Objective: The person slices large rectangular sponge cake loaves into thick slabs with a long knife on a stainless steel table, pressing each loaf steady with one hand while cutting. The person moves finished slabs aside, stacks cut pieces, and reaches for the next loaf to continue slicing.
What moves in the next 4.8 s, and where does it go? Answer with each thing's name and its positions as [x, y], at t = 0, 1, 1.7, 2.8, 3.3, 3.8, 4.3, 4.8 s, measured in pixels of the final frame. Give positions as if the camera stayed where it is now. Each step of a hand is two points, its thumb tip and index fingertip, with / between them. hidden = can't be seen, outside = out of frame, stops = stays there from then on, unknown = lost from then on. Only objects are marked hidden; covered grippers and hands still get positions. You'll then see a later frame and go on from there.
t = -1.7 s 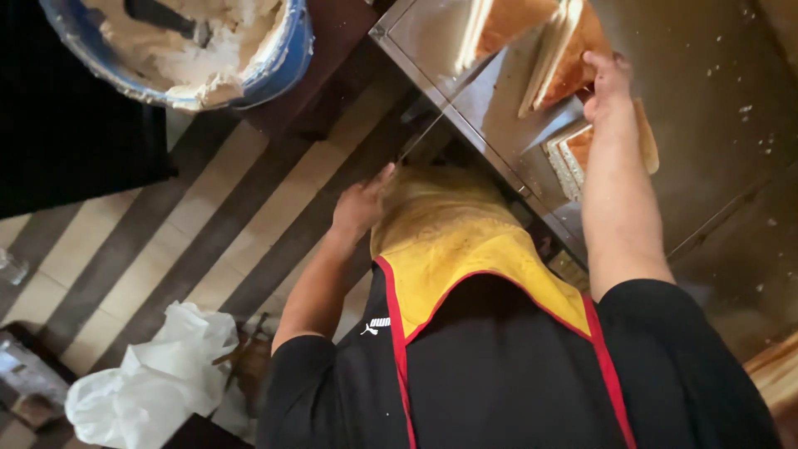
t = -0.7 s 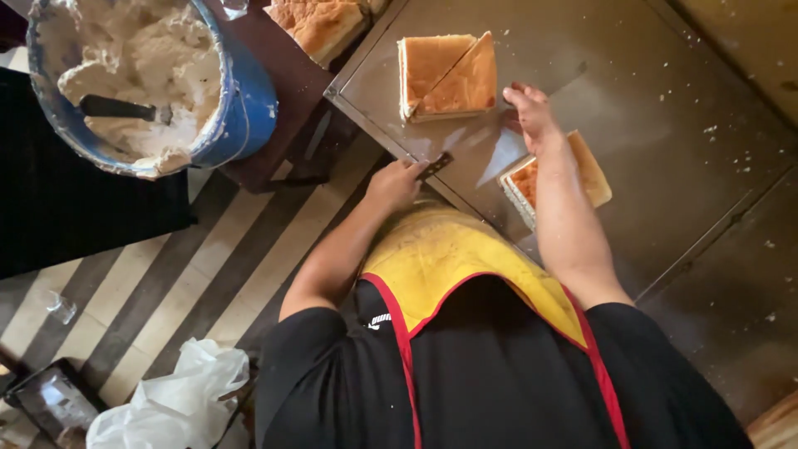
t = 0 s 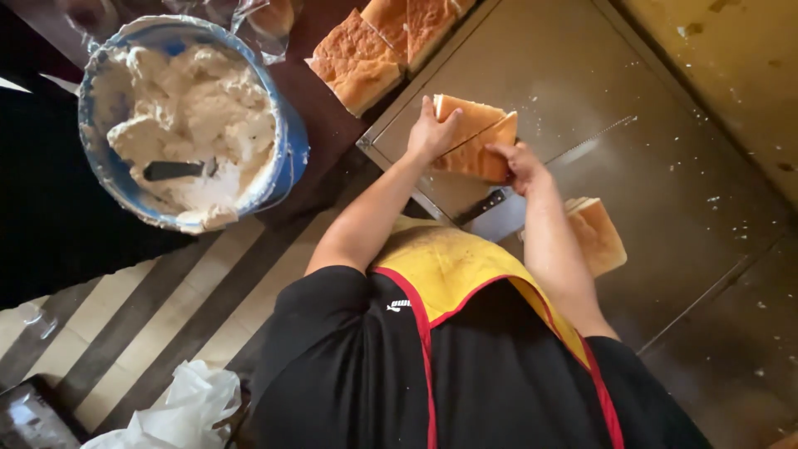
long knife with black handle: [546, 168] [546, 168] [546, 168] [546, 168] [546, 168] [546, 168] [526, 162] [506, 155]
triangular layered sponge cake piece: [484, 152] [406, 179] outside outside outside outside hidden hidden
triangular layered sponge cake piece: [461, 122] [372, 166] outside outside outside hidden hidden hidden
square layered sponge cake slab: [589, 239] [589, 239] [589, 239] [589, 239] [589, 239] [589, 239] [561, 229] [553, 203]
left hand: [460, 111]/[421, 95] [369, 186]/[357, 171] [345, 12]/outside unknown
right hand: [487, 143]/[484, 142] [405, 171]/[412, 146] outside outside [598, 76]/[607, 44] [622, 288]/[612, 297] [560, 253]/[555, 244] [554, 216]/[554, 200]

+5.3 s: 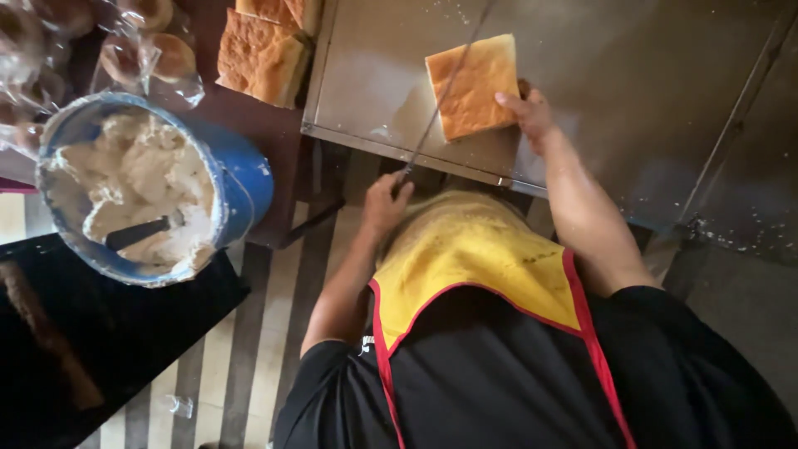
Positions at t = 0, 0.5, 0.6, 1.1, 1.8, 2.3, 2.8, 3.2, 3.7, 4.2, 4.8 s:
long knife with black handle: [441, 102] [462, 107] [462, 106] [492, 66] [487, 66] [471, 98] [467, 92] [457, 118] [457, 116] [466, 97] [462, 98]
square layered sponge cake slab: [474, 87] [480, 71] [481, 71] [484, 64] [482, 61] [485, 65] [487, 51] [492, 56] [490, 55] stops
left hand: [409, 183]/[402, 176] [418, 188]/[415, 158] [415, 193]/[414, 164] [449, 138]/[459, 100] [445, 138]/[454, 104] [416, 193]/[424, 156] [435, 156]/[449, 109] [424, 198]/[428, 151] [412, 200]/[422, 165] [447, 148]/[456, 97] [444, 141]/[456, 101]
right hand: [498, 95]/[496, 79] [488, 71]/[515, 27] [492, 67]/[519, 26] [495, 64]/[519, 25] [491, 67]/[511, 28] [496, 70]/[516, 29] [467, 67]/[465, 25] [470, 72]/[466, 31] [470, 69]/[469, 25] stops

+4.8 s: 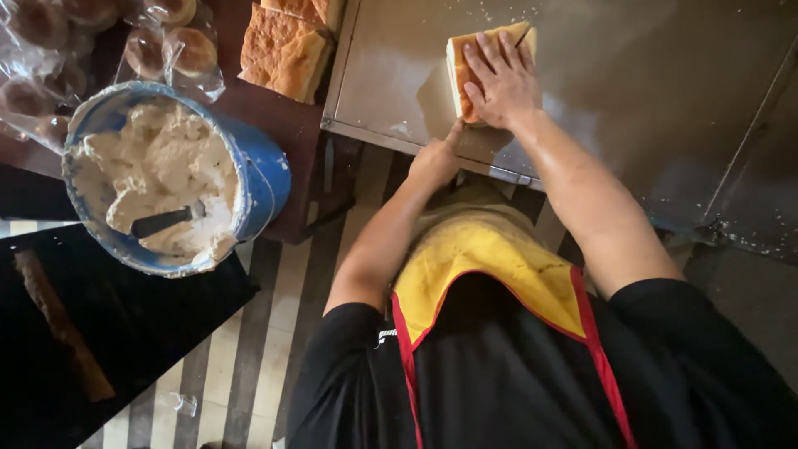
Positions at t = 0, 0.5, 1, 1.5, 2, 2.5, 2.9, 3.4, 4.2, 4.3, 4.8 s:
long knife with black handle: [465, 117] [461, 127] [448, 136] [445, 137] [443, 147] [488, 123] [438, 150] [481, 160] [545, 160] stops
square layered sponge cake slab: [491, 74] [493, 76] [483, 76] [480, 78] [480, 78] [512, 85] [488, 83] [458, 77] [468, 84] [468, 90] [346, 174]
left hand: [448, 157]/[460, 118] [437, 172]/[452, 135] [432, 189]/[441, 146] [422, 199]/[433, 157] [387, 243]/[399, 216] [430, 216]/[444, 188] [396, 220]/[392, 202] [429, 187]/[429, 168] [445, 41]/[413, 33] [460, 58]/[459, 58] [360, 171]/[342, 176]
right hand: [468, 88]/[468, 45] [467, 86]/[467, 44] [467, 86]/[468, 45] [470, 84]/[474, 41] [471, 85]/[473, 41] [559, 84]/[561, 80] [529, 76]/[531, 69] [488, 83]/[486, 76] [493, 84]/[500, 88] [491, 87]/[498, 82] [387, 169]/[395, 136]

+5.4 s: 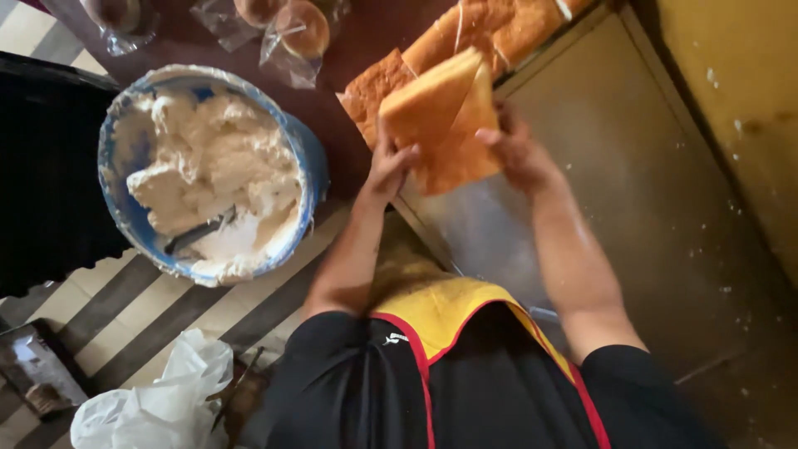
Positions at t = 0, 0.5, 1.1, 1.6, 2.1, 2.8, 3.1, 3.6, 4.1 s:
long knife with black handle: [546, 314] hidden hidden hidden [542, 309] [545, 308] [534, 296] [494, 232] hidden
square layered sponge cake slab: [443, 122] outside outside outside outside outside outside hidden hidden
left hand: [412, 148]/[392, 104] outside outside outside [499, 279]/[518, 277] [460, 299]/[473, 279] [457, 305]/[468, 276] [437, 249]/[444, 221] [316, 203]/[304, 178]
right hand: [482, 135]/[478, 96] outside [551, 98]/[552, 87] [539, 198]/[582, 180] [521, 175]/[542, 142] [494, 424]/[472, 412] [439, 406]/[427, 399] [416, 382]/[417, 381] [380, 356]/[384, 352]

